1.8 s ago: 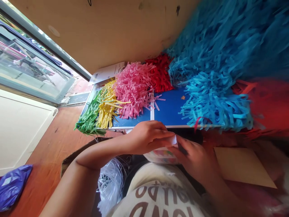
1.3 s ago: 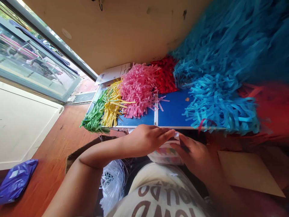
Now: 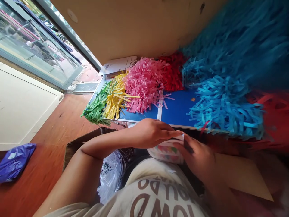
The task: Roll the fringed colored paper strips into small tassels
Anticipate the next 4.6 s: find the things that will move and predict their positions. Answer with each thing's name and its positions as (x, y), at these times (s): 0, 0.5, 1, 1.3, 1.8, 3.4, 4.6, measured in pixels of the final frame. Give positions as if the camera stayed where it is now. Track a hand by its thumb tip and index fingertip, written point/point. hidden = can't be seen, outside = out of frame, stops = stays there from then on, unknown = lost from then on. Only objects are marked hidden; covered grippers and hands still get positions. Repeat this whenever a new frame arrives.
small white box with colorful tassel print: (167, 150) (167, 149) (167, 149) (166, 149) (168, 150) (199, 159) (165, 145)
left hand: (169, 138)/(182, 135) (167, 139)/(181, 136) (166, 146)/(174, 138) (163, 143)/(168, 138) (161, 144)/(162, 136) (183, 150)/(210, 156) (164, 141)/(170, 138)
right hand: (177, 143)/(176, 133) (178, 142)/(175, 132) (182, 144)/(177, 137) (185, 144)/(184, 140) (188, 144)/(190, 141) (275, 183)/(274, 185) (179, 133)/(177, 134)

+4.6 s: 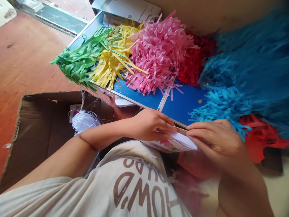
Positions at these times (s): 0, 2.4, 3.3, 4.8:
small white box with colorful tassel print: (169, 142) (172, 152) (164, 144) (185, 141)
left hand: (172, 139)/(178, 136) (173, 148)/(181, 140) (161, 140)/(172, 139) (174, 148)/(184, 143)
right hand: (190, 135)/(187, 135) (182, 150)/(239, 148) (177, 144)/(229, 142) (193, 144)/(190, 143)

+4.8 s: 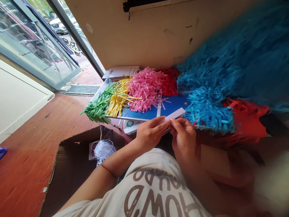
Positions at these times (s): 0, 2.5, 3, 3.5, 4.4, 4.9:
small white box with colorful tassel print: (169, 120) (110, 123) (97, 138) (88, 149) stops
length of white string: hidden hidden hidden hidden (118, 146) (151, 113)
left hand: (166, 128)/(170, 122) (94, 132)/(105, 131) unknown
right hand: (172, 119)/(176, 123) (152, 130)/(155, 115) unknown

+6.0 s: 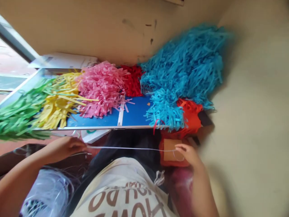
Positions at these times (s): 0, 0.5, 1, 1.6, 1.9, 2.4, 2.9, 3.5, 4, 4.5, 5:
length of white string: (131, 148) (141, 150) (143, 150) (156, 147) (143, 146) (123, 144) stops
orange fringed paper strip: hidden hidden hidden hidden hidden hidden hidden (195, 118) (203, 118) (275, 103) (218, 88)
left hand: (85, 147)/(87, 151) (125, 152)/(128, 147) (132, 152)/(136, 148) (156, 155)/(159, 151) (169, 144)/(171, 142) unknown
right hand: (180, 145)/(178, 145) (192, 122)/(190, 122) (195, 120)/(194, 121) (194, 116)/(195, 119) (200, 116)/(201, 118) (202, 115)/(202, 118) (190, 119)/(191, 118) (198, 117)/(197, 120) (217, 115)/(213, 114) (286, 80)/(286, 83) (215, 68)/(216, 70)

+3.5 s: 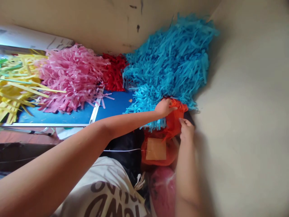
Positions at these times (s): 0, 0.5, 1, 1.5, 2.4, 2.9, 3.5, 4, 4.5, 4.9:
orange fringed paper strip: (177, 119) (185, 118) (250, 108) (197, 88) (97, 103) (98, 102) (117, 118) (109, 114) stops
left hand: (176, 109)/(173, 108) (175, 128)/(172, 123) unknown
right hand: (180, 117)/(179, 120) (198, 116)/(194, 115) (262, 84)/(262, 87) (194, 64)/(196, 66) (103, 113)/(99, 114) (85, 112)/(82, 104) (148, 115)/(148, 114) (122, 118)/(121, 118) (117, 115)/(118, 117) (115, 109)/(119, 114)

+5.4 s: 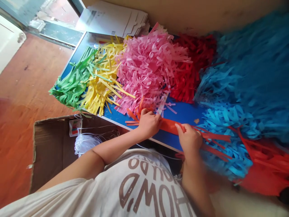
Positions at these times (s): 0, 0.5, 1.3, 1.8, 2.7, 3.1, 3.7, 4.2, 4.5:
orange fringed paper strip: (169, 126) (175, 127) (169, 125) (169, 123) (175, 123) (170, 120) (169, 123) (168, 123) (165, 122)
left hand: (162, 119)/(159, 121) (165, 126)/(164, 127) (160, 122)/(160, 123) (160, 120)/(156, 120) (163, 122)/(163, 122) (166, 124)/(164, 121) (159, 121)/(158, 121) (159, 118)/(155, 119) (163, 123)/(162, 122)
right hand: (177, 124)/(180, 128) (185, 123)/(194, 123) (177, 129)/(176, 130) (180, 124)/(182, 129) (176, 132)/(179, 123) (174, 122)/(173, 124) (181, 126)/(181, 128) (181, 124)/(183, 129) (170, 127)/(170, 119)

